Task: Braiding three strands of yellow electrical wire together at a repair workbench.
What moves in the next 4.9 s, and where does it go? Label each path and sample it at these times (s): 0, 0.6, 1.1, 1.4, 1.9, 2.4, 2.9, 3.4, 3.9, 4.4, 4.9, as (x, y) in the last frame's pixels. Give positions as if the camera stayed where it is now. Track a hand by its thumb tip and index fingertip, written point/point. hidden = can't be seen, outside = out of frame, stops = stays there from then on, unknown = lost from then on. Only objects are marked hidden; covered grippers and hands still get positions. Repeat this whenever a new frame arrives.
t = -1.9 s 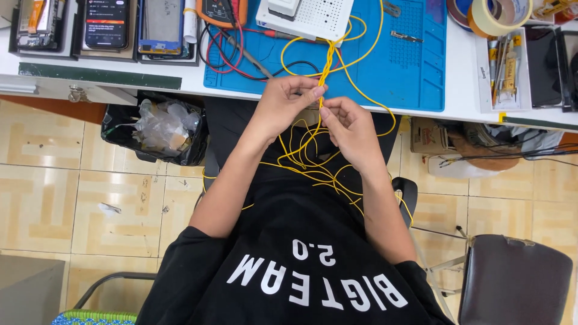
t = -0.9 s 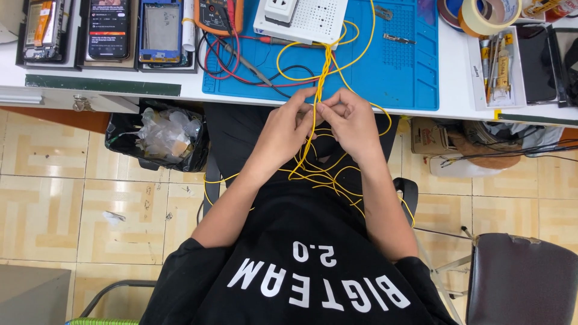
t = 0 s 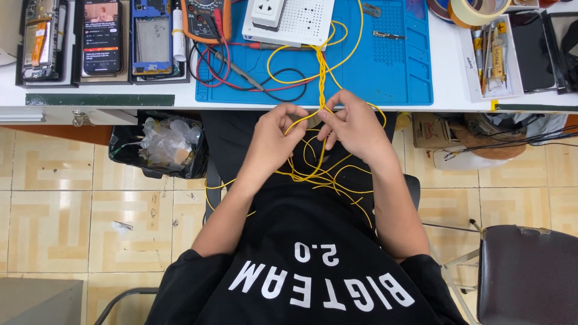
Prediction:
bunch of yellow electrical wires: (321, 116) (310, 124) (329, 115) (323, 112) (313, 114) (318, 112) (324, 110) (326, 115) (322, 113) (323, 111) (319, 113)
left hand: (300, 125)/(301, 112) (302, 187)/(311, 202) (132, 287)/(169, 266) (77, 223)/(97, 239) (296, 114)/(298, 102) (322, 105)/(326, 94) (326, 105)/(329, 98) (331, 106)/(332, 98) (328, 106)/(327, 98) (324, 103)/(323, 98) (317, 100)/(320, 91)
right hand: (322, 114)/(322, 112) (308, 119)/(310, 107) (325, 98)/(332, 99) (323, 98)/(332, 100) (309, 117)/(312, 109) (325, 120)/(322, 98) (340, 118)/(330, 106) (330, 118)/(332, 111) (341, 123)/(350, 133) (394, 301)/(355, 277) (358, 193)/(355, 190)

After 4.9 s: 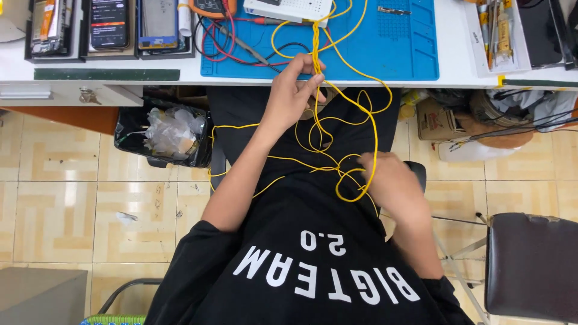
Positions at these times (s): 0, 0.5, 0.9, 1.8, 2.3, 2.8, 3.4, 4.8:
bunch of yellow electrical wires: (320, 92) (318, 91) (319, 96) (316, 97) (316, 102) (316, 104) (331, 94) (321, 97)
left hand: (318, 76)/(321, 67) (318, 80)/(320, 69) (327, 85)/(323, 73) (310, 109)/(306, 86) (309, 114)/(304, 104) (296, 115)/(287, 121) (187, 196)/(181, 217) (323, 124)/(309, 108)
right hand: (360, 174)/(356, 172) (333, 93)/(322, 95) (316, 103)/(315, 103) (311, 97)/(310, 95) (320, 102)/(314, 91) (312, 105)/(309, 95) (327, 92)/(331, 90) (329, 81)/(317, 91)

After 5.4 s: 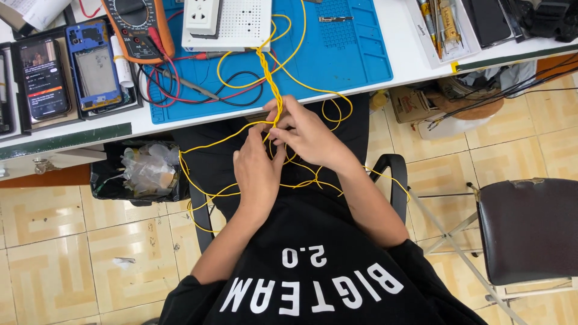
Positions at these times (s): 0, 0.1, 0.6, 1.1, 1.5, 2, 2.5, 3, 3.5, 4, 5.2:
bunch of yellow electrical wires: (275, 125) (276, 129) (272, 121) (271, 122) (272, 120) (272, 127) (278, 129) (282, 129) (288, 127) (291, 131) (294, 134)
left hand: (278, 147)/(263, 127) (277, 147)/(264, 133) (270, 133)/(266, 135) (270, 131)/(268, 137) (259, 122)/(263, 126) (257, 129)/(261, 136) (271, 136)/(280, 136) (273, 146)/(280, 138) (274, 152)/(263, 144) (193, 194)/(191, 193) (293, 146)/(285, 130)
right hand: (274, 130)/(272, 111) (280, 132)/(271, 107) (280, 117)/(271, 96) (282, 116)/(269, 97) (279, 116)/(266, 100) (271, 132)/(273, 118) (275, 130)/(279, 115) (276, 124)/(273, 115) (280, 122)/(276, 123) (286, 129)/(282, 127) (286, 133)/(275, 126)

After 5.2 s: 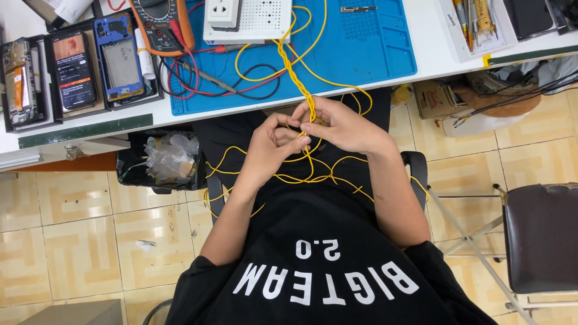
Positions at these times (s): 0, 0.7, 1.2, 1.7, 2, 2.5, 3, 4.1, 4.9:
bunch of yellow electrical wires: (309, 128) (305, 130) (302, 133) (301, 133) (301, 134) (298, 131) (297, 130) (309, 118) (305, 115)
left hand: (307, 140)/(300, 124) (305, 137)/(297, 136) (312, 142)/(301, 141) (307, 139)/(297, 137) (309, 143)/(302, 139) (303, 139)/(300, 130) (308, 143)/(291, 124) (256, 199)/(255, 192) (206, 192)/(219, 203)
right hand: (301, 127)/(290, 119) (310, 122)/(306, 119) (308, 124)/(299, 119) (300, 131)/(299, 117) (303, 130)/(298, 118) (297, 126)/(295, 116) (292, 130)/(290, 121) (301, 116)/(296, 112) (301, 111)/(299, 111)

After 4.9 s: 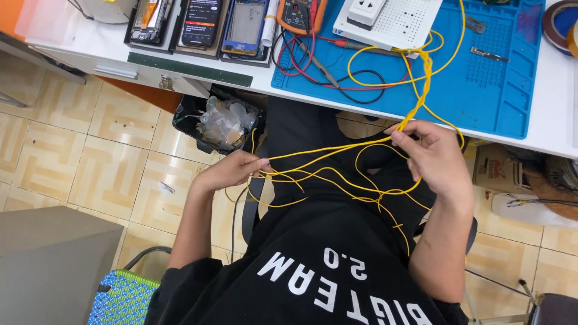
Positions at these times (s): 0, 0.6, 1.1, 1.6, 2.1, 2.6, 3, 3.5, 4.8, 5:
bunch of yellow electrical wires: (394, 135) (380, 142) (385, 137) (402, 133) (407, 124) (385, 122) (399, 128) (391, 128) (375, 134) (372, 135)
left hand: (265, 167)/(270, 182) (264, 153)/(265, 145) (339, 206)/(342, 179) (254, 279)/(320, 224) (261, 252)/(261, 259) (386, 159)/(386, 148) (378, 143)/(377, 150) (369, 139)/(363, 150) (365, 139)/(362, 141) (366, 140)/(363, 144)
right hand: (395, 131)/(391, 130) (385, 136)/(380, 138) (385, 128)/(378, 130) (396, 121)/(389, 123) (412, 106)/(405, 108) (391, 112)/(384, 108) (402, 116)/(392, 112) (392, 117)/(383, 127) (373, 128)/(373, 120) (371, 127)/(370, 117)

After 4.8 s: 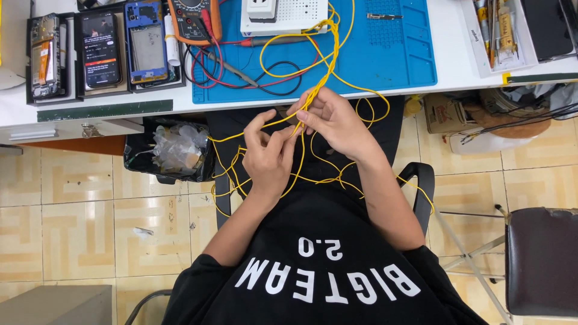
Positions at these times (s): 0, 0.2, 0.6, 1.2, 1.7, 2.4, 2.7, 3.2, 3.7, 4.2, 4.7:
bunch of yellow electrical wires: (301, 119) (299, 121) (292, 120) (296, 121) (303, 122) (323, 111) (320, 110) (304, 119) (288, 123) (277, 116) (276, 111)
left hand: (293, 127)/(291, 129) (296, 127)/(293, 132) (284, 123)/(282, 124) (291, 127)/(294, 129) (301, 132)/(312, 134) (228, 172)/(229, 178) (171, 166)/(166, 165) (308, 158)/(304, 143) (322, 185)/(334, 176) (332, 180)/(357, 195) (405, 215)/(414, 234)
right hand: (297, 114)/(296, 107) (294, 114)/(291, 105) (293, 121)/(287, 95) (295, 119)/(289, 92) (301, 119)/(300, 115) (322, 100)/(324, 96) (319, 100)/(316, 99) (301, 111)/(304, 113) (283, 113)/(283, 117) (272, 101)/(268, 102) (261, 86)/(258, 91)

